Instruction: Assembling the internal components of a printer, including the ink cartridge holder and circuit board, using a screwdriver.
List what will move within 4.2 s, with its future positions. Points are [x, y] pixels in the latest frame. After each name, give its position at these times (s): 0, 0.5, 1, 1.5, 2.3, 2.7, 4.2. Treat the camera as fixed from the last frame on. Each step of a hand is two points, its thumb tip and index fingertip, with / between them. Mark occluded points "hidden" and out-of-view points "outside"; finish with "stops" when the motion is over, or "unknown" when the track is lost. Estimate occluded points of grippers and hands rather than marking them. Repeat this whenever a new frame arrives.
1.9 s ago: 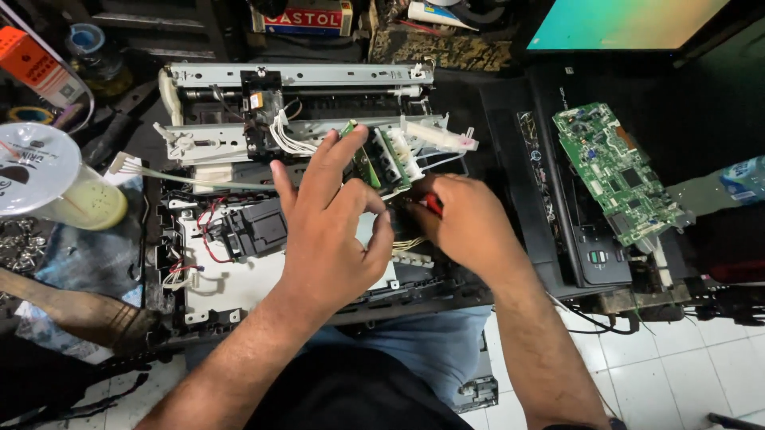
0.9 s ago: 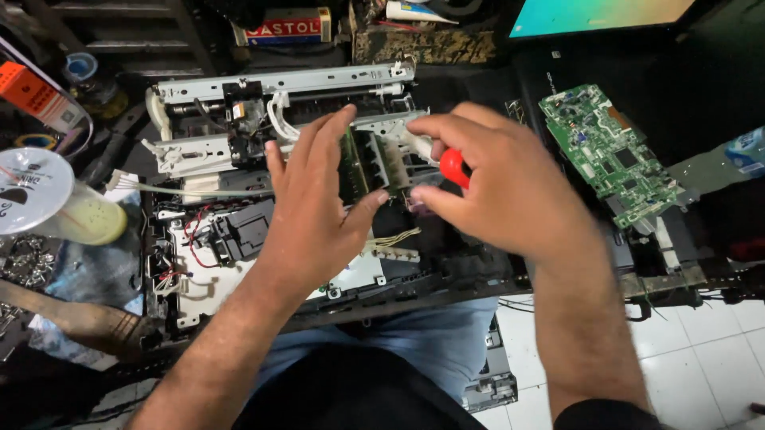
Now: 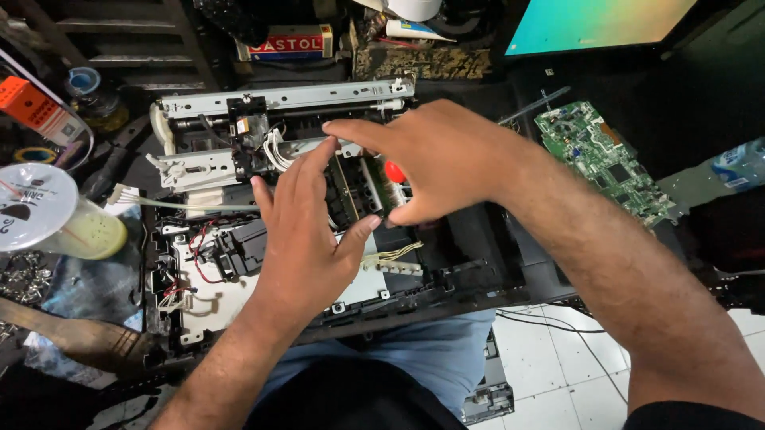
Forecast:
red-handled screwdriver: [396, 171] [405, 175] [416, 182] [425, 186] [415, 188] stops
left hand: [376, 214]/[329, 145] [373, 215]/[334, 148] [369, 218]/[334, 151] [368, 218]/[336, 149] [367, 218]/[338, 145] [365, 220]/[332, 147] [336, 230]/[311, 210]
right hand: [393, 221]/[328, 128] [391, 221]/[352, 148] [398, 223]/[359, 148] [394, 218]/[363, 148] [396, 222]/[356, 154] [396, 222]/[361, 155] [389, 229]/[354, 161]

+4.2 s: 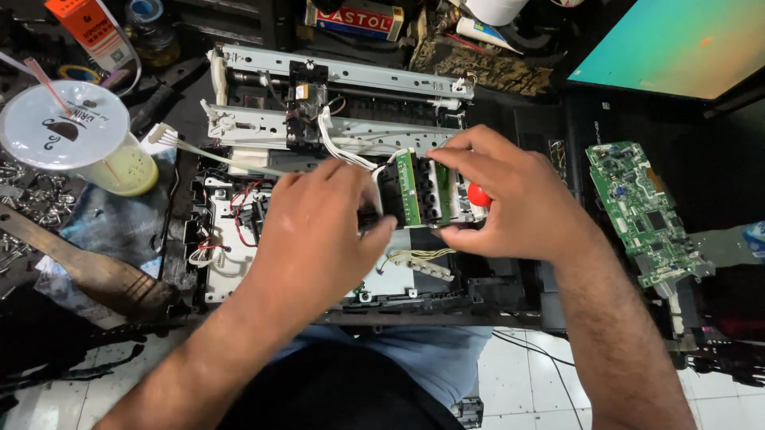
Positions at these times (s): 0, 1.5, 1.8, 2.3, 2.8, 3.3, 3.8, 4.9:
red-handled screwdriver: [479, 193] [476, 180] [487, 186] [486, 173] [490, 183] [490, 184] [490, 184] [502, 189]
black ink cartridge holder with green board and white wires: [418, 190] [432, 190] [433, 190] [429, 182] [428, 188] [430, 188] [431, 188] [433, 180]
left hand: [392, 223]/[371, 197] [426, 225]/[435, 155] [427, 224]/[433, 152] [424, 218]/[430, 143] [419, 219]/[426, 152] [424, 218]/[436, 156] [423, 218]/[435, 160] [428, 210]/[444, 148]
right hand: [441, 232]/[426, 157] [441, 233]/[449, 162] [441, 231]/[446, 156] [446, 230]/[439, 151] [442, 232]/[444, 154] [441, 227]/[449, 155] [440, 230]/[453, 156] [455, 235]/[462, 136]

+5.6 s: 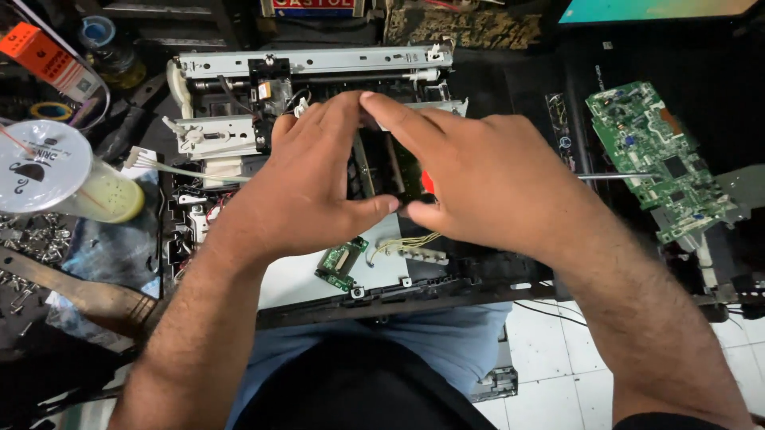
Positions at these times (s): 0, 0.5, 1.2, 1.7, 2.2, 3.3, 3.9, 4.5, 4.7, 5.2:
red-handled screwdriver: [428, 182] [444, 174] [439, 181] [462, 178] [488, 217] [447, 198] [442, 182] [440, 176] [430, 175] [421, 175]
black ink cartridge holder with green board and white wires: [385, 165] [395, 163] [392, 167] [389, 168] [422, 202] [385, 178] [381, 164] [379, 157] [374, 159] [367, 161]
left hand: [392, 202]/[374, 106] [396, 209]/[377, 116] [395, 208]/[380, 138] [378, 201]/[347, 140] [405, 222]/[369, 184] [352, 198]/[356, 147] [353, 203]/[357, 213] [334, 192]/[342, 199] [324, 197]/[342, 198] [325, 189]/[331, 215]
right hand: [412, 210]/[375, 95] [416, 208]/[393, 103] [411, 210]/[393, 117] [432, 209]/[408, 103] [464, 241]/[443, 134] [408, 226]/[405, 124] [406, 206]/[398, 109] [410, 208]/[392, 103] [407, 203]/[391, 102] [400, 201]/[380, 103]

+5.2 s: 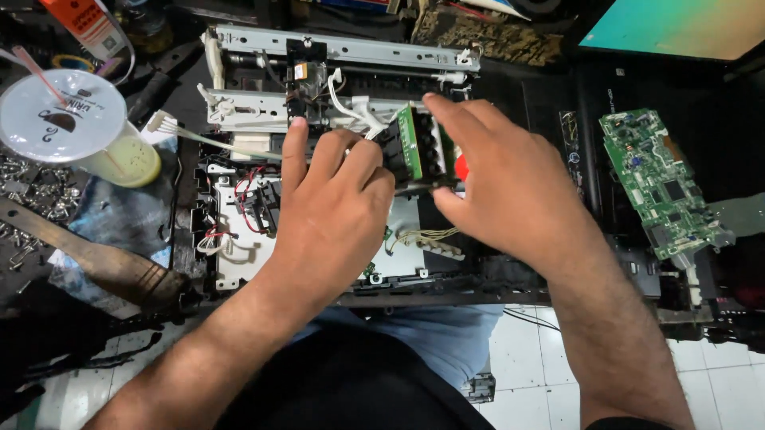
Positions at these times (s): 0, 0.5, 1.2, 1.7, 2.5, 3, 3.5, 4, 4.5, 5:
red-handled screwdriver: [461, 167] [477, 133] [496, 134] [496, 135] [599, 145] [529, 223] [504, 204] [495, 201] [500, 193] [501, 192]
black ink cartridge holder with green board and white wires: [412, 148] [426, 126] [447, 134] [448, 137] [453, 137] [471, 154] [476, 148] [463, 143] stops
small green circuit board: [373, 257] [378, 245] [385, 231] stops
left hand: [369, 170]/[371, 197] [418, 179]/[409, 134] [440, 163]/[447, 95] [429, 164]/[445, 99] [436, 160]/[470, 82] [460, 190]/[443, 139] [472, 182]/[495, 125] [458, 181]/[487, 117] [452, 176]/[484, 109] [457, 175]/[478, 110]
right hand: [438, 190]/[431, 93] [453, 170]/[439, 63] [466, 174]/[461, 71] [463, 179]/[457, 83] [527, 154]/[538, 86] [498, 217]/[495, 186] [488, 188]/[498, 190] [483, 184]/[490, 192] [487, 170]/[489, 178] [487, 169]/[496, 184]

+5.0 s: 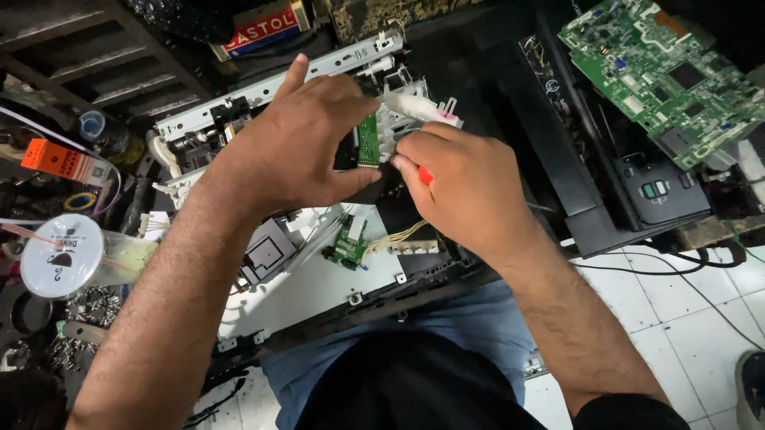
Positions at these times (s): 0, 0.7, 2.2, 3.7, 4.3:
red-handled screwdriver: [426, 176] [423, 180] [470, 178] hidden hidden
black ink cartridge holder with green board and white wires: [362, 143] [361, 143] [352, 145] [342, 146] [335, 150]
left hand: [377, 175]/[375, 102] [380, 177]/[381, 100] [356, 118]/[372, 87] [357, 108]/[364, 83] [355, 110]/[359, 82]
right hand: [403, 158]/[416, 171] [401, 160]/[405, 164] [456, 155]/[454, 132] [353, 156]/[358, 142] [364, 147]/[360, 147]

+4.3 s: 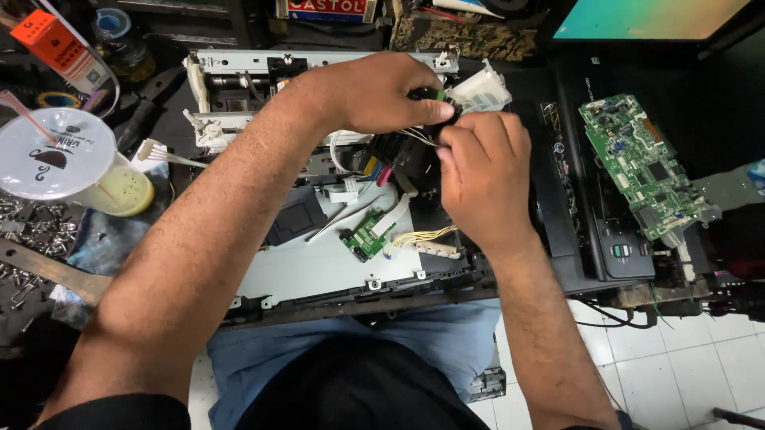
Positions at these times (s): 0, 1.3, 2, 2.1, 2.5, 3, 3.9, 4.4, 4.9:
right hand: [450, 145]/[446, 144] [446, 150]/[436, 158] [437, 156]/[435, 166] [437, 159]/[436, 165] [447, 145]/[436, 152] [436, 149]/[434, 157] [440, 150]/[443, 147] [454, 136]/[432, 154] [439, 160]/[439, 162]

